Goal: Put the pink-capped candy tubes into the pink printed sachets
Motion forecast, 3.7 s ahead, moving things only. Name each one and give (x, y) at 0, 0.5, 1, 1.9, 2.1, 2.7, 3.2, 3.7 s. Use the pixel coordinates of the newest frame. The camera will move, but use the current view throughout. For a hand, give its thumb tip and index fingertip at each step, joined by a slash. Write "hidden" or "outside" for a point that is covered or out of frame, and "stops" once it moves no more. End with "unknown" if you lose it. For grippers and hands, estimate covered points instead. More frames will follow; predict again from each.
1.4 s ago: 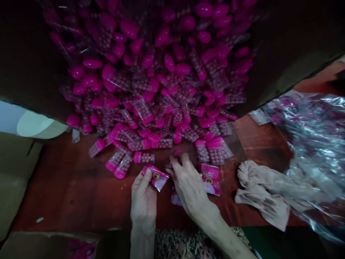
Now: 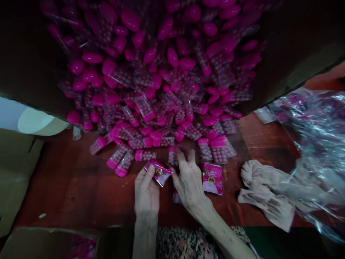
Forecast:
pink printed sachet: (159, 173) (158, 172) (162, 167) (164, 166) (163, 164) (166, 160) (168, 157) (167, 156)
pink-capped candy tube: (174, 155) (179, 162) (188, 178) (183, 179) (182, 179) (183, 178) (182, 173) (182, 173)
left hand: (154, 164)/(154, 164) (153, 163)/(152, 164) (155, 159)/(157, 160) (159, 160)/(159, 162) (164, 161)/(161, 161) (174, 163)/(167, 158) (174, 163)/(169, 159) (176, 164)/(172, 160)
right hand: (175, 163)/(173, 147) (178, 168)/(182, 151) (188, 185)/(192, 163) (183, 186)/(183, 167) (184, 186)/(182, 168) (184, 183)/(180, 166) (183, 181)/(179, 163) (184, 180)/(179, 162)

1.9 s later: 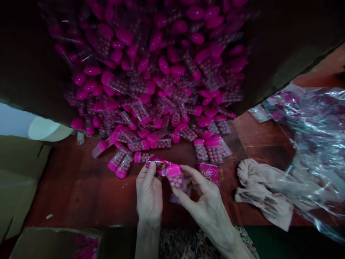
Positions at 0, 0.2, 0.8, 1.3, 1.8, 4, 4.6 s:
pink printed sachet: (159, 166) (158, 164) (161, 161) (163, 157) (162, 156) (159, 169) (161, 167)
pink-capped candy tube: (176, 178) (176, 178) (176, 177) (176, 173) (176, 173) (178, 192) (177, 190)
left hand: (154, 161)/(155, 163) (159, 162)/(157, 162) (169, 163)/(163, 159) (169, 163)/(164, 160) (170, 164)/(167, 160) (168, 175)/(170, 170) (171, 178)/(177, 176)
right hand: (177, 185)/(178, 167) (178, 185)/(176, 168) (178, 182)/(174, 166) (178, 181)/(174, 163) (178, 180)/(173, 162) (195, 217)/(195, 185) (175, 198)/(171, 184)

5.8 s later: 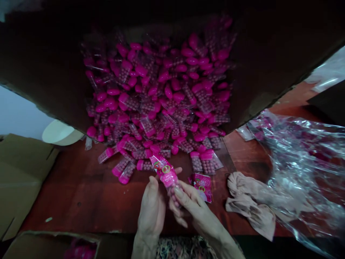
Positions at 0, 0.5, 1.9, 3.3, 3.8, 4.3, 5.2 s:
pink-capped candy tube: (172, 186) (170, 188) (163, 190) hidden hidden hidden hidden
beige cloth rag: (254, 201) (254, 201) (254, 201) (254, 201) (261, 196) (254, 195) (248, 199)
left hand: (158, 174)/(174, 171) (165, 179)/(177, 177) (156, 176)/(170, 172) unknown
right hand: (173, 188)/(169, 198) (170, 197)/(166, 184) (162, 198)/(157, 193) (220, 188)/(218, 178) (252, 192)/(244, 193) (251, 193)/(246, 191) (179, 208)/(173, 205)

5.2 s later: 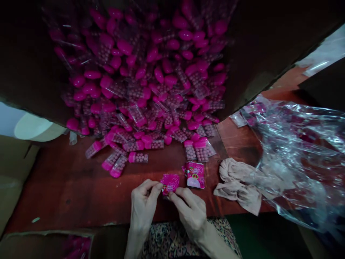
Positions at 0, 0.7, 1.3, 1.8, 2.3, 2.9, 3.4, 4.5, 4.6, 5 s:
pink printed sachet: (170, 185) (162, 184) (141, 175) (129, 170) (130, 159) (136, 158) (137, 154) (143, 160) stops
pink-capped candy tube: (154, 145) (154, 145) (154, 145) (154, 145) (155, 167) (154, 168) (154, 168) (152, 175) stops
left hand: (161, 183)/(164, 190) (159, 177)/(154, 178) (140, 170)/(142, 169) (125, 163)/(121, 160) (123, 153)/(121, 147) (130, 150)/(132, 152) (144, 151)/(140, 153) (141, 159)/(150, 164) (142, 162)/(152, 166) (146, 159)/(157, 163)
right hand: (173, 197)/(166, 195) (162, 187)/(164, 201) (151, 181)/(149, 176) (154, 148)/(155, 147) (153, 165)/(161, 172) (150, 170)/(157, 176) (151, 167)/(158, 174) (150, 174)/(155, 179) (150, 175)/(155, 180) (151, 177)/(152, 178)

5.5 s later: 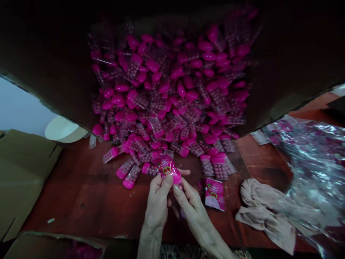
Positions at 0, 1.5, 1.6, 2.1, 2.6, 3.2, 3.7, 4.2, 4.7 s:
pink printed sachet: (167, 168) (166, 183) (167, 180) (163, 175) (163, 170) (161, 173) (148, 170) (156, 178) (163, 183)
pink-capped candy tube: (177, 186) (174, 205) (174, 199) (173, 192) (173, 193) (171, 194) (170, 195) (173, 199) (176, 203)
left hand: (172, 174)/(181, 173) (169, 185)/(182, 184) (166, 182)/(180, 183) (166, 176)/(173, 175) (162, 173)/(174, 173) (163, 176)/(172, 177) (146, 171)/(155, 170) (155, 179)/(163, 179) (163, 184)/(167, 183)
right hand: (173, 186)/(166, 177) (177, 194)/(165, 187) (176, 192)/(165, 186) (172, 194)/(165, 185) (174, 188)/(170, 197) (170, 188)/(167, 199) (171, 201)/(170, 198) (173, 189)/(169, 179) (178, 186)/(171, 186)

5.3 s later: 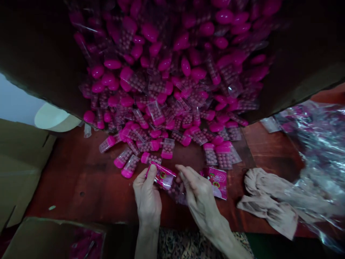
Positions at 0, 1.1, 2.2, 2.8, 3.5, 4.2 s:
pink printed sachet: (163, 176) (163, 178) (167, 180) (147, 177) (149, 178) (158, 176)
pink-capped candy tube: (177, 191) hidden hidden (170, 189) (173, 188) (177, 188)
left hand: (155, 164)/(156, 168) (155, 166)/(157, 174) (159, 167)/(162, 173) (139, 166)/(138, 166) (140, 166)/(139, 166) (151, 165)/(153, 168)
right hand: (184, 176)/(174, 167) (169, 185)/(167, 191) (176, 179)/(169, 177) (178, 199)/(174, 185) (175, 191)/(176, 182) (175, 195)/(180, 183)

